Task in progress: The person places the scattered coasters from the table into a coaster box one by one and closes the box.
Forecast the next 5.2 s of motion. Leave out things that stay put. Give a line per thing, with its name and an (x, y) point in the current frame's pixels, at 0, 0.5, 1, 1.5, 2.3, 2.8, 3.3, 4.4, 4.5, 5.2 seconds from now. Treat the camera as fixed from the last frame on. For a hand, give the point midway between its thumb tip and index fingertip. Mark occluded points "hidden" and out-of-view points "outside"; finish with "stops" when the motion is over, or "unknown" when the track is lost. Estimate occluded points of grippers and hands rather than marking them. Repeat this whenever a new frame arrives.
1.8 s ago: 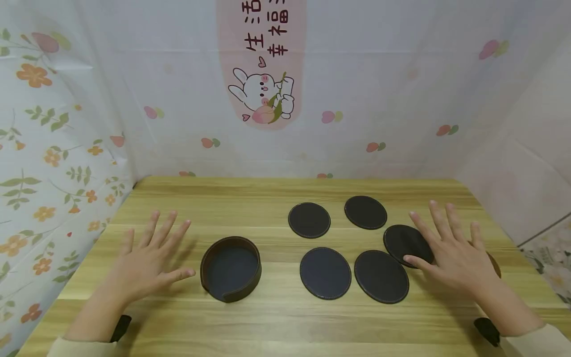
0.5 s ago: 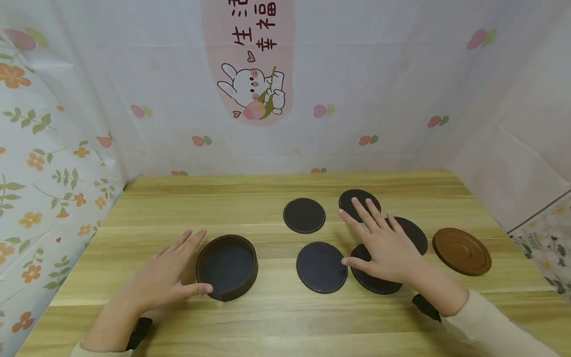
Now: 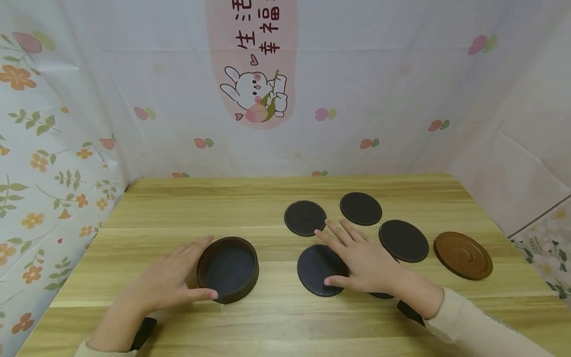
round black coaster: (321, 271) (321, 271) (321, 272) (323, 274) (319, 270) (307, 268) (285, 262) (245, 257) (241, 258) (228, 264)
right hand: (323, 257) (319, 274) (321, 281) (323, 281) (320, 277) (308, 275) (286, 269) (247, 265) (243, 266) (231, 270)

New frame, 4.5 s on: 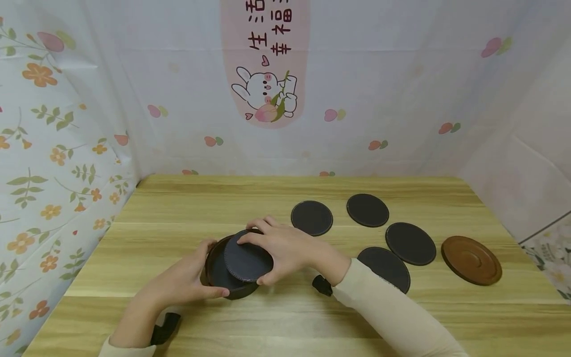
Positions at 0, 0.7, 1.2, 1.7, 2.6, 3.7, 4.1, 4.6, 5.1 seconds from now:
round black coaster: (248, 255) (236, 259) (231, 262) (234, 269) stops
left hand: (227, 267) (218, 262) stops
right hand: (251, 262) (238, 267) (233, 268) (236, 263) (292, 224) (307, 222) (308, 224) stops

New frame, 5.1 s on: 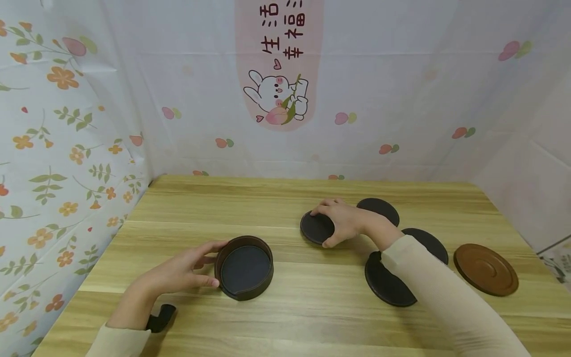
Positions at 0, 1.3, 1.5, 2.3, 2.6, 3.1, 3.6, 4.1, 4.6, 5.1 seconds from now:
round black coaster: (319, 227) (288, 238) (280, 240) (251, 253) (244, 260) (239, 264) (245, 268) stops
right hand: (319, 230) (288, 242) (280, 245) (251, 259) (245, 266) (239, 270) (240, 271) (267, 262) (298, 259) (340, 251)

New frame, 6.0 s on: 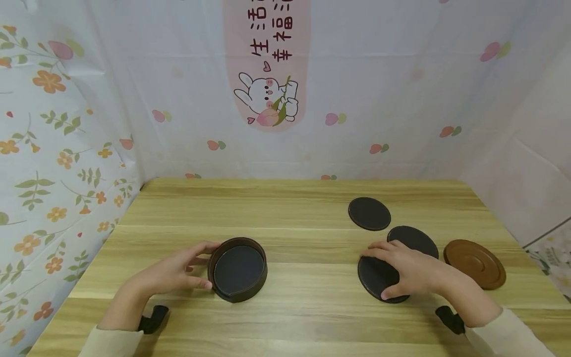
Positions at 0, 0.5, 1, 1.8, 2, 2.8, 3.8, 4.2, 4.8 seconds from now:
round black coaster: (382, 278) (381, 278) (378, 277) (358, 265) (350, 263) (319, 262) (271, 263) (253, 265) (235, 264)
right hand: (373, 277) (378, 282) (376, 279) (358, 269) (349, 267) (318, 267) (268, 271) (251, 273) (232, 271)

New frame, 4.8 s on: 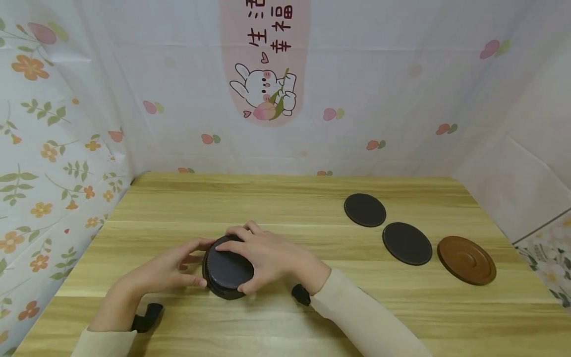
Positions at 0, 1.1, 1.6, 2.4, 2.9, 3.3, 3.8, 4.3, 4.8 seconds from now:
right hand: (229, 269) (237, 261) (263, 245) (314, 219) (332, 207) (344, 202) (355, 203) (359, 211) (359, 213)

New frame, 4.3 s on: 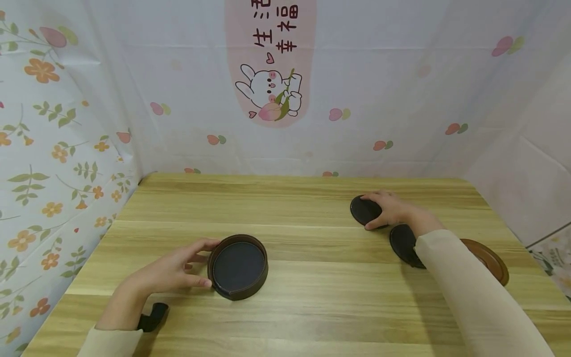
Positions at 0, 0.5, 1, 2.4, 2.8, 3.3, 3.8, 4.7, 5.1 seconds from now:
round black coaster: (368, 211) (368, 213) (367, 214) (336, 227) (314, 238) (283, 247) (251, 259) (232, 264) (234, 269)
right hand: (366, 212) (366, 214) (365, 217) (335, 230) (312, 244) (281, 252) (251, 266) (229, 272) (231, 271)

